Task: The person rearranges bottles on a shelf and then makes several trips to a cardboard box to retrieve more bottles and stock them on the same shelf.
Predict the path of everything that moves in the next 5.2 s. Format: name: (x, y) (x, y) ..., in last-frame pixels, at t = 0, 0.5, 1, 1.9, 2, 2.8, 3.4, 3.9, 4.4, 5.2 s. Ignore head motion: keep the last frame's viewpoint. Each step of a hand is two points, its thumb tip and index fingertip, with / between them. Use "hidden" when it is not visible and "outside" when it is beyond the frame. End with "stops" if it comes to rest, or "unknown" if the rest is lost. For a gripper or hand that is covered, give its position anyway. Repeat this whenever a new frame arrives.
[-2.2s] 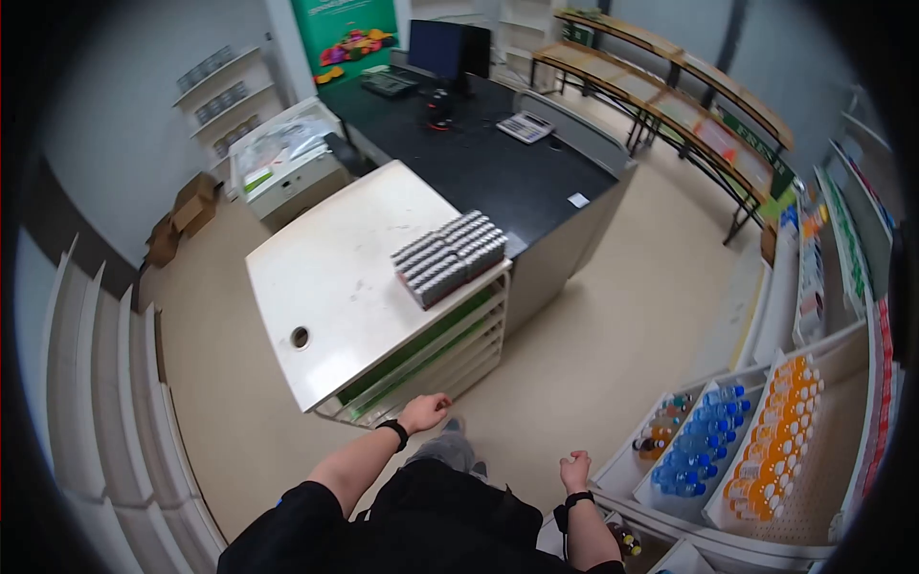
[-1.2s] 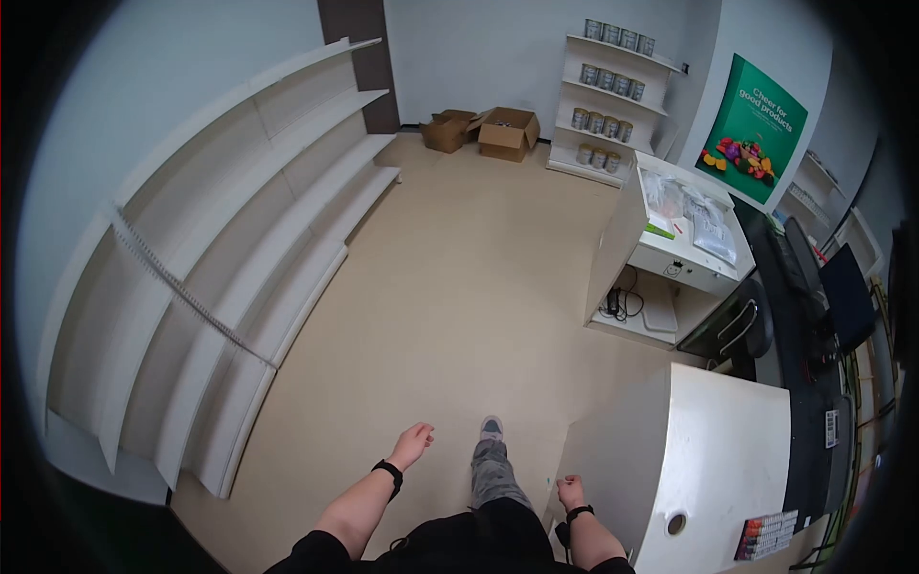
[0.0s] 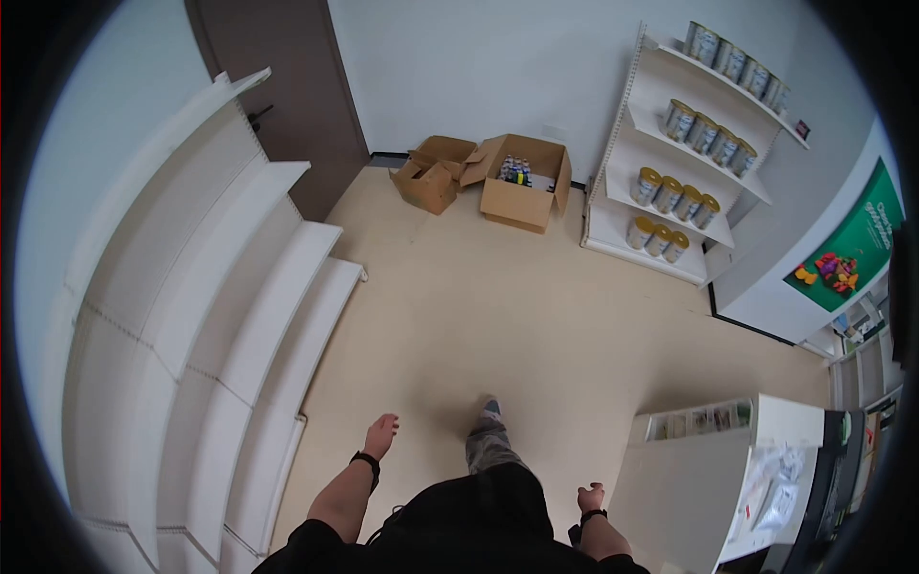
brown glass beer bottle: hidden (527, 190) (527, 190) (527, 190) (529, 189) (520, 180) (517, 180) (520, 151) (543, 109) (415, 268)
brown glass beer bottle: hidden (548, 196) (548, 196) (548, 196) (548, 196) (548, 196) (548, 197) (552, 162) (548, 104) (377, 238)
left hand: (390, 414)/(397, 418) (402, 277)/(403, 287) (468, 158)/(468, 167) (505, 170)/(505, 172) (506, 172)/(506, 174) (521, 175)/(519, 173) (520, 175)/(518, 173) (523, 148)/(525, 144) (534, 104)/(549, 100) (403, 237)/(414, 268)
right hand: (577, 488)/(591, 483) (566, 267)/(575, 263) (566, 194)/(573, 191) (527, 184)/(532, 181) (526, 185)/(530, 183) (540, 193)/(544, 200) (545, 196)/(552, 205) (550, 164)/(556, 170) (543, 110)/(554, 112) (391, 241)/(374, 261)

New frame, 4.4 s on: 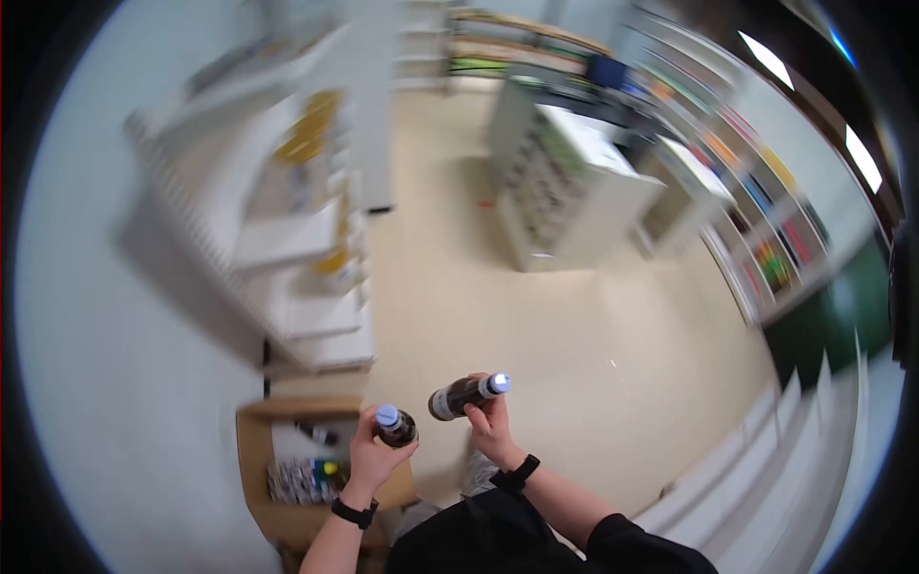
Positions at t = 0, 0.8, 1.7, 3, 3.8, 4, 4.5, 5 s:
brown glass beer bottle: (395, 425) (732, 373) (771, 287) (755, 197) (715, 165) (703, 167) (686, 178) (687, 178)
brown glass beer bottle: (467, 395) (739, 391) (773, 299) (754, 207) (716, 176) (705, 180) (688, 192) (687, 193)
left hand: (415, 443)/(386, 413) (726, 389)/(727, 368) (766, 295)/(767, 289) (752, 204)/(750, 198) (714, 173)/(711, 169) (701, 175)/(699, 171) (686, 187)/(683, 184) (687, 187)/(685, 185)
right hand: (465, 406)/(474, 380) (735, 387)/(741, 386) (774, 298)/(776, 300) (755, 206)/(756, 205) (717, 174)/(717, 173) (704, 178)/(704, 178) (689, 190)/(690, 190) (690, 194)/(692, 193)

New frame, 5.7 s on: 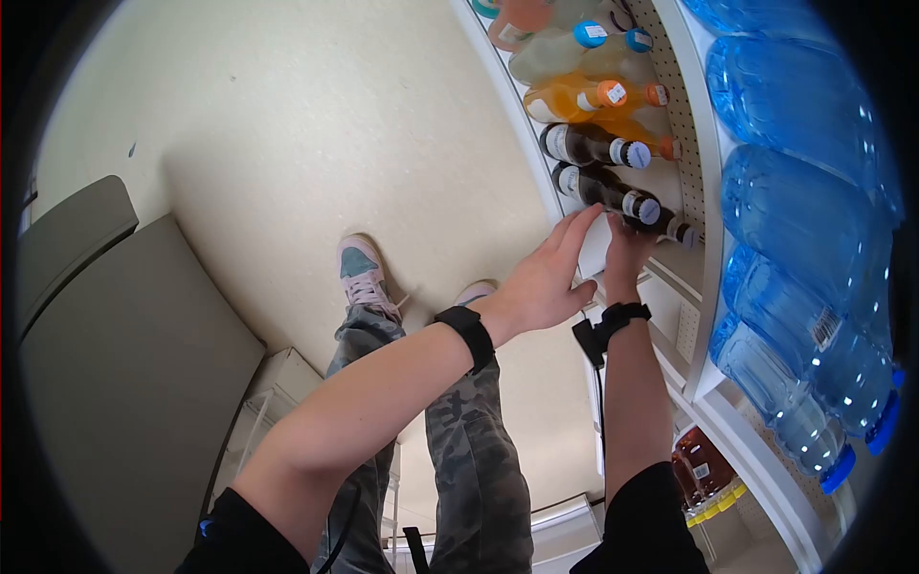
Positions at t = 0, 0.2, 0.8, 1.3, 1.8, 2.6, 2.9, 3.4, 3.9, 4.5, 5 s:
brown glass beer bottle: (661, 224) (657, 200) (658, 194) (658, 194) hidden hidden hidden hidden hidden hidden hidden
left hand: (592, 285)/(594, 207) (596, 259)/(593, 185) (575, 267)/(570, 201) (413, 482)/(397, 434) outside outside outside outside outside outside outside/(299, 572)
right hand: (609, 210)/(641, 200) (608, 198)/(634, 183) (608, 214)/(639, 200) (552, 434)/(578, 410) outside/(598, 571) outside outside outside outside outside/(263, 573) (247, 567)/(242, 564)

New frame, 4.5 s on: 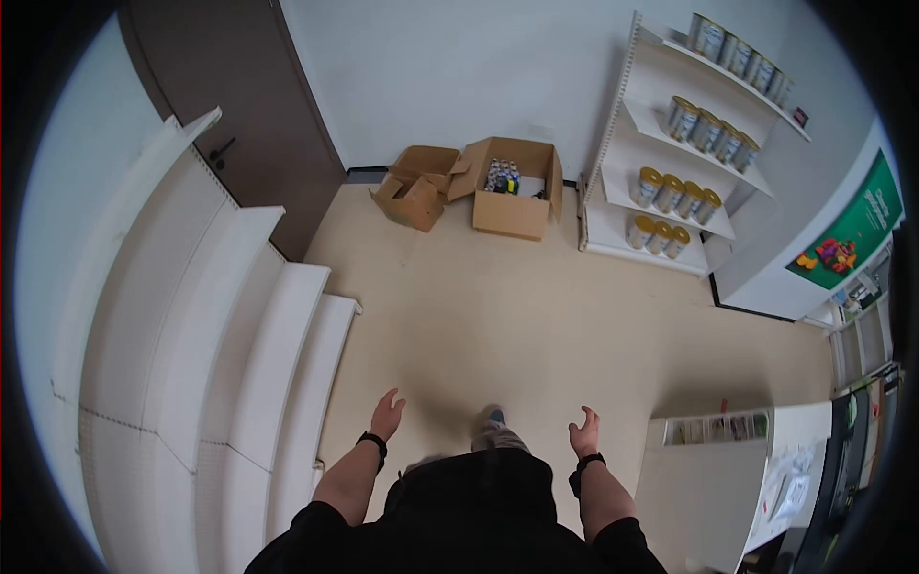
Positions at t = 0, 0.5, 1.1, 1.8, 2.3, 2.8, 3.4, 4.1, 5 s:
brown glass beer bottle: hidden (534, 200) (534, 200) (534, 200) (534, 199) (538, 149) (527, 146) (490, 408) outside
yellow drink bottle with yellow cap: (510, 185) (510, 185) (510, 185) (510, 186) (512, 192) (515, 136) (542, 117) (537, 393) hidden
left hand: (403, 399)/(397, 386) (412, 302)/(403, 304) (483, 152)/(479, 152) (511, 189)/(510, 185) (512, 193)/(514, 190) (513, 137)/(518, 135) (532, 117)/(546, 119) (526, 396)/(541, 406) unknown
right hand: (572, 427)/(583, 407) (570, 279)/(579, 266) (541, 168)/(547, 164) (528, 206)/(538, 206) (528, 201)/(540, 203) (529, 154)/(545, 153) (518, 146)/(535, 154) (489, 387)/(493, 424) outside

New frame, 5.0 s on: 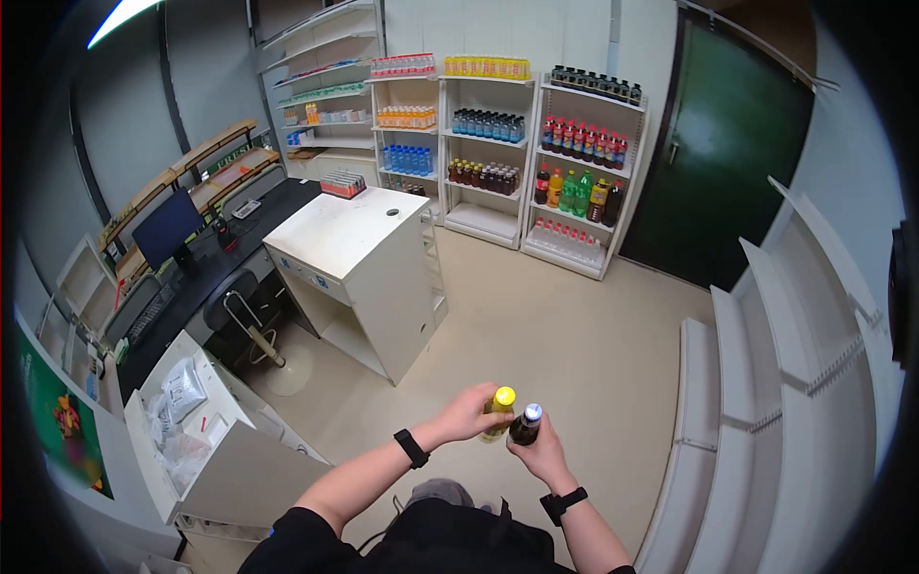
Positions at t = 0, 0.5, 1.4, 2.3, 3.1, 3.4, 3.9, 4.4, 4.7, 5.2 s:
brown glass beer bottle: (526, 425) (524, 234) (463, 154) (413, 185) stops
yellow drink bottle with yellow cap: (498, 413) (505, 208) (453, 141) (400, 175) (399, 191) (401, 190) (400, 191) (402, 188) (414, 188) (424, 188)
left hand: (512, 417)/(502, 404) (517, 227)/(510, 225) (460, 153)/(456, 154) (410, 187)/(408, 185) (412, 200)/(411, 199) (413, 199)/(412, 198) (412, 200)/(412, 199) (415, 196)/(414, 195) (424, 192)/(423, 190) (417, 193)/(415, 196)
right hand: (511, 444)/(533, 414) (519, 261)/(529, 243) (465, 173)/(463, 164) (419, 197)/(420, 192) (421, 203)/(424, 198) (421, 201)/(425, 197) (420, 200)/(425, 200) (423, 208)/(422, 205) (427, 202)/(431, 198) (427, 197)/(434, 194)

